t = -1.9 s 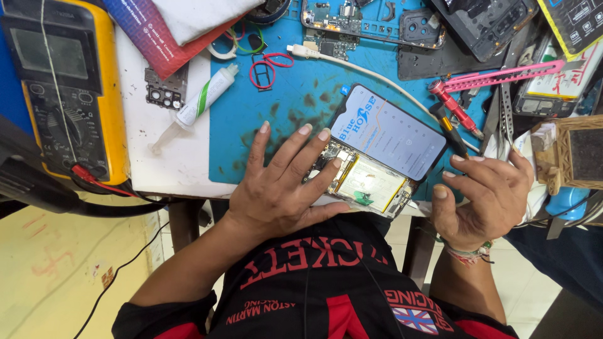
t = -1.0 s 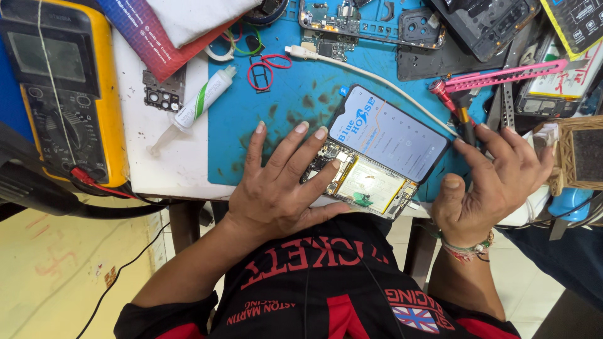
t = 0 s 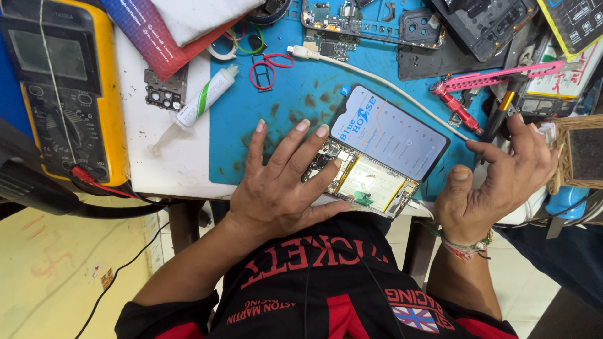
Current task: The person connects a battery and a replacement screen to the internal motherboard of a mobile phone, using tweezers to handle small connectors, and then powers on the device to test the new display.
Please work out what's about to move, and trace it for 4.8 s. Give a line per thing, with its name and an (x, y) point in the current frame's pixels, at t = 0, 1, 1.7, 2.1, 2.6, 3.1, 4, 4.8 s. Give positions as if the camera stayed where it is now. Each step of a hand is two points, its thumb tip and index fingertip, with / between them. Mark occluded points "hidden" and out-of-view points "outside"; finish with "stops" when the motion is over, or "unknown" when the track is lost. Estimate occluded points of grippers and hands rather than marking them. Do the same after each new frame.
right hand: (460, 166)/(471, 143) (457, 167)/(468, 146) (450, 171)/(462, 149) (447, 171)/(459, 150) (444, 167)/(455, 148) (438, 167)/(451, 149) stops

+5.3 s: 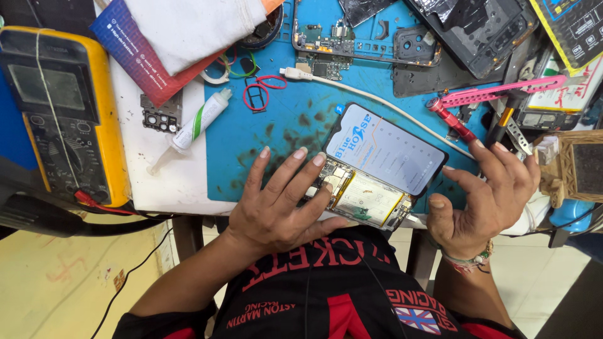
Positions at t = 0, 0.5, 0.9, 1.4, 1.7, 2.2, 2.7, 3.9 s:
right hand: (432, 194)/(448, 171) (432, 195)/(445, 172) (432, 198)/(444, 175) (430, 196)/(443, 176) (431, 196)/(443, 176) (430, 196)/(441, 175) (430, 195)/(442, 176) (421, 200)/(440, 193)

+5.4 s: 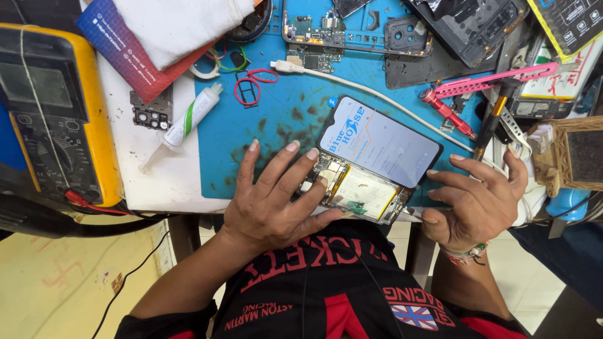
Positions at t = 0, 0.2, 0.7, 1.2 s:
right hand: (425, 207)/(437, 197) (429, 206)/(438, 197) (438, 206)/(439, 198) (436, 207)/(439, 198)

